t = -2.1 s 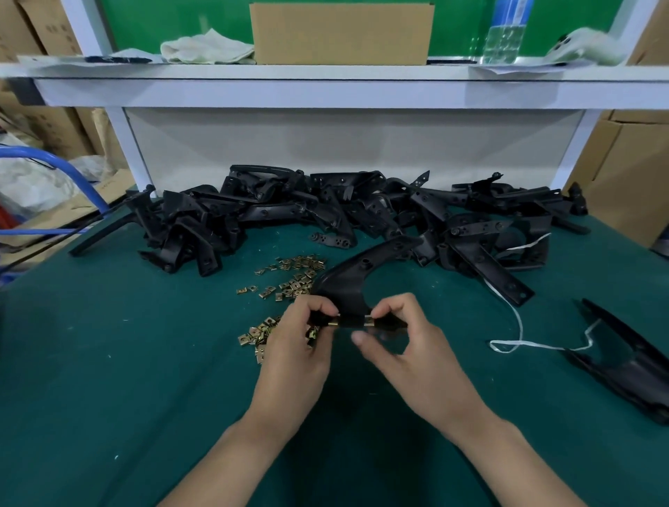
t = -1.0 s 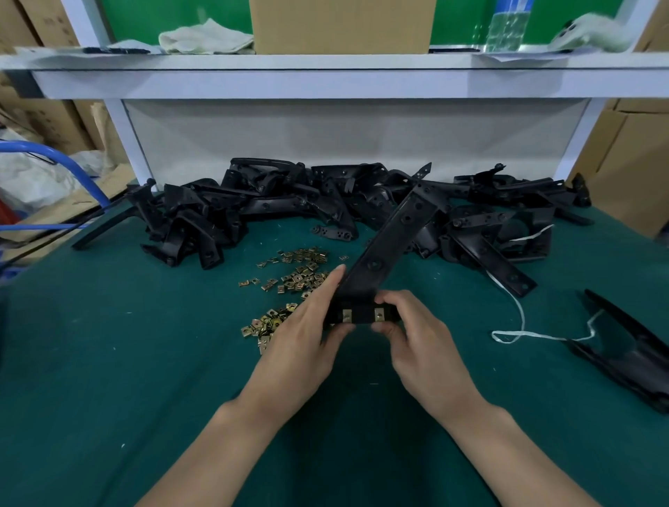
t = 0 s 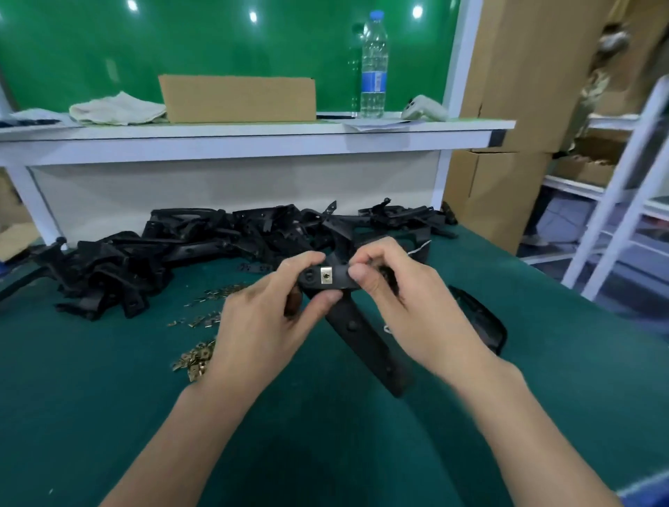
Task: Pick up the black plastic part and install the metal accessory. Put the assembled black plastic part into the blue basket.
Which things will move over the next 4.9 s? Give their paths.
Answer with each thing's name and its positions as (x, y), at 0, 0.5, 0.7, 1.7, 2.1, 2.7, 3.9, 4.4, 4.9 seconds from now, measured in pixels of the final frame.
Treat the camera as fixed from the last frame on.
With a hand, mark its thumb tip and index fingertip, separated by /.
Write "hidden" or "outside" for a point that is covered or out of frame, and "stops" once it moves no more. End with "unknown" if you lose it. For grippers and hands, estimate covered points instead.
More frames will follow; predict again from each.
black plastic part with two brass clips: (347, 314) (629, 441) outside hidden hidden hidden hidden hidden hidden
black plastic part: hidden hidden hidden hidden (329, 264) (329, 264) (329, 263) (304, 286) (346, 279)
left hand: (333, 293)/(318, 254) (602, 398)/(587, 365) outside (320, 352)/(298, 320) (244, 364)/(210, 316) (238, 311)/(208, 284) (247, 315)/(242, 301) (245, 316)/(241, 310) (238, 314)/(235, 313)
right hand: (353, 269)/(354, 267) (619, 398)/(628, 375) outside (357, 347)/(361, 312) (258, 322)/(268, 301) (219, 284)/(223, 277) (291, 277)/(293, 257) (276, 286)/(285, 275) (309, 292)/(313, 284)

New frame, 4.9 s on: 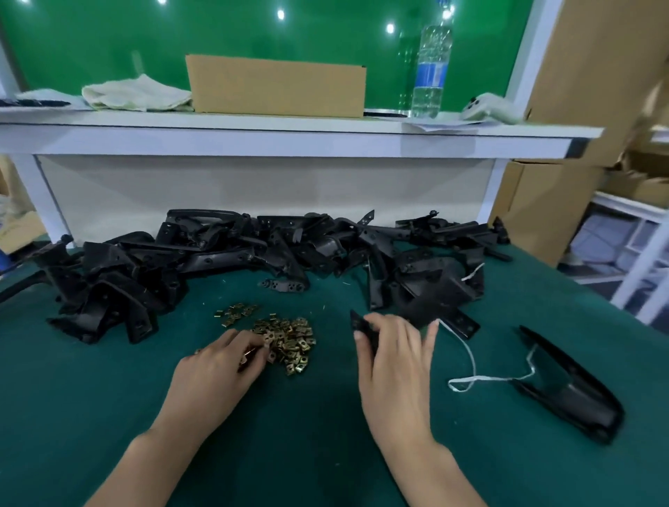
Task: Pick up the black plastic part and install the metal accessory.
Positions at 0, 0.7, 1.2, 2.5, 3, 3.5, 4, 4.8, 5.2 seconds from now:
black plastic part: (402, 317) (361, 342) (354, 348) (344, 353) (329, 354) (324, 353) (349, 374) (337, 418) (336, 422)
small brass metal clip: hidden hidden hidden (283, 380) (291, 377) (278, 377) (278, 372) (307, 399) (305, 399)
left hand: (266, 352)/(262, 350) (265, 350)/(261, 346) (266, 354)/(265, 342) (286, 394)/(297, 369) (285, 388)/(292, 383) (266, 372)/(283, 382) (265, 373)/(282, 384) (295, 397)/(311, 402) (295, 397)/(312, 403)
right hand: (360, 334)/(364, 323) (342, 362)/(347, 351) (328, 358)/(335, 343) (343, 361)/(353, 341) (335, 362)/(343, 330) (343, 359)/(343, 324) (359, 358)/(352, 356) (364, 359)/(341, 342) (375, 356)/(358, 346)

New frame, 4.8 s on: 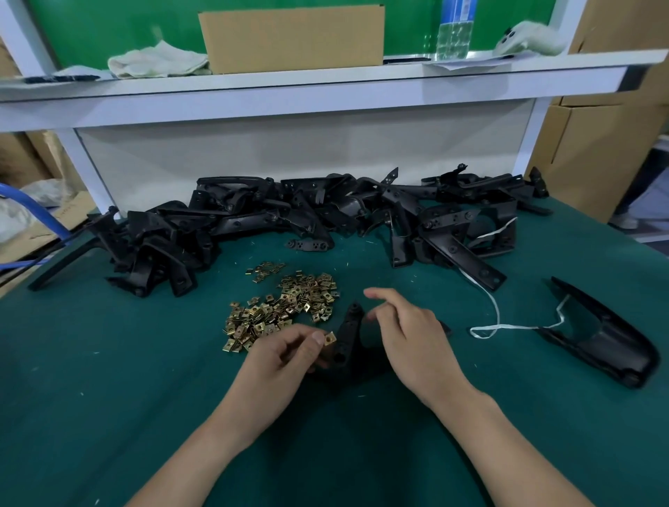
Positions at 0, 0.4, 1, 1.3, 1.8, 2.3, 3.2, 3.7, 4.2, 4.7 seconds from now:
black plastic part: (358, 355) (357, 358) (357, 354) (357, 353) (361, 349) (352, 359) (341, 360) (340, 360) (342, 361) (346, 361)
small brass metal clip: (329, 339) (328, 339) (319, 334) (318, 332) (312, 326) (318, 330) (319, 332) (320, 332) (326, 333) (332, 334)
left hand: (319, 336)/(334, 341) (318, 336)/(334, 342) (309, 329)/(323, 345) (308, 327)/(322, 344) (304, 322)/(315, 338) (310, 322)/(319, 348) (312, 321)/(311, 352) (313, 320)/(308, 351) (323, 324)/(316, 350) (333, 322)/(322, 342)
right hand: (384, 305)/(362, 290) (395, 303)/(380, 295) (374, 319)/(387, 337) (368, 323)/(365, 329) (337, 367)/(343, 339) (326, 392)/(330, 344) (322, 393)/(328, 340) (320, 393)/(327, 343) (319, 393)/(329, 353) (322, 390)/(329, 352)

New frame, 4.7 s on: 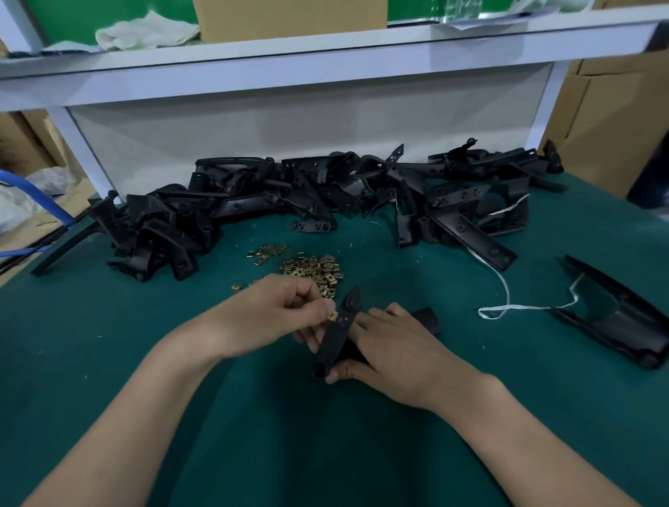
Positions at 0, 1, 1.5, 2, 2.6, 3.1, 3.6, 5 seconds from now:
black plastic part: (348, 343) (349, 346) (360, 320) (365, 323) stops
small brass metal clip: (333, 316) (341, 318) (343, 292) (349, 293) (351, 295) (352, 297) (356, 300) (354, 295)
left hand: (334, 303)/(323, 324) (343, 307)/(327, 328) (372, 305)/(339, 318) (372, 301)/(339, 309) stops
right hand: (325, 372)/(332, 334) (324, 372)/(331, 342) (335, 340)/(350, 324) (344, 337)/(361, 328) (342, 336)/(361, 332) (342, 334)/(364, 334) (342, 335)/(361, 330) (340, 338)/(358, 324)

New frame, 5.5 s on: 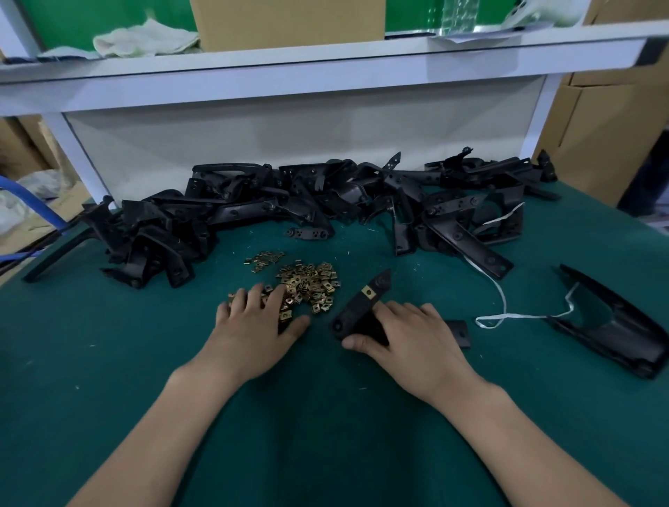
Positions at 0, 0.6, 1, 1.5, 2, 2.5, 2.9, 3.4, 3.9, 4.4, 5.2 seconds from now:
small brass metal clip: (368, 293) (368, 292) (368, 292) (369, 292) (370, 290) (369, 291) (368, 290) (369, 291) (369, 291) (364, 296) (359, 304)
small brass metal clip: hidden hidden hidden hidden hidden (306, 315) (312, 316) (310, 308) (295, 307) (305, 309) (328, 325)
left hand: (305, 314)/(280, 281) (295, 305)/(290, 310) (253, 273)/(250, 306) (264, 281)/(268, 278) (301, 317)/(305, 293) (312, 323)/(312, 310) (316, 326)/(320, 308) (295, 311)/(312, 307) (283, 301)/(306, 306) (294, 309)/(310, 308) (324, 316)/(329, 325)
right hand: (344, 337)/(364, 317) (344, 337)/(368, 324) (345, 338)/(366, 322) (344, 337)/(367, 326) (346, 339)/(369, 324) (346, 339)/(361, 315) (346, 339)/(364, 317) (345, 340)/(368, 320) (345, 339)/(368, 320) (342, 347)/(362, 322) (338, 353)/(353, 325)

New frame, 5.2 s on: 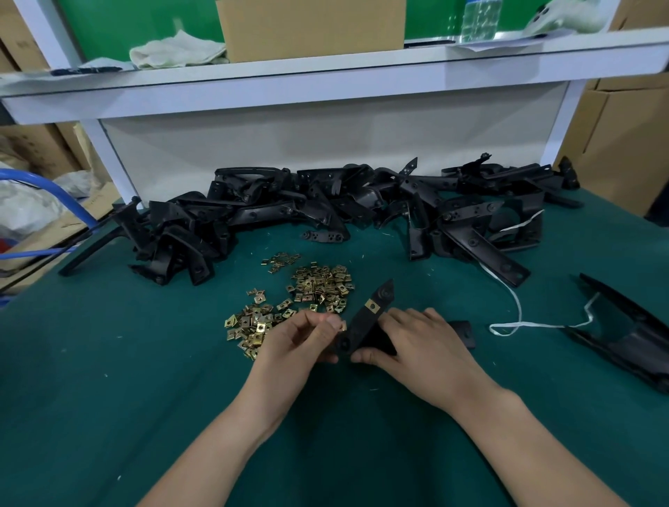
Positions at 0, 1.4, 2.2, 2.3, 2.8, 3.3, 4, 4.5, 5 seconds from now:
left hand: (338, 316)/(342, 325) (339, 324)/(348, 320) (344, 329)/(350, 322) (345, 330)/(351, 322) (366, 344)/(350, 306) (367, 340)/(356, 320) (366, 339)/(358, 333) (366, 340)/(361, 333) (366, 339)/(356, 337)
right hand: (350, 353)/(366, 327) (354, 352)/(368, 330) (352, 352)/(368, 332) (352, 352)/(368, 331) (361, 343)/(373, 327) stops

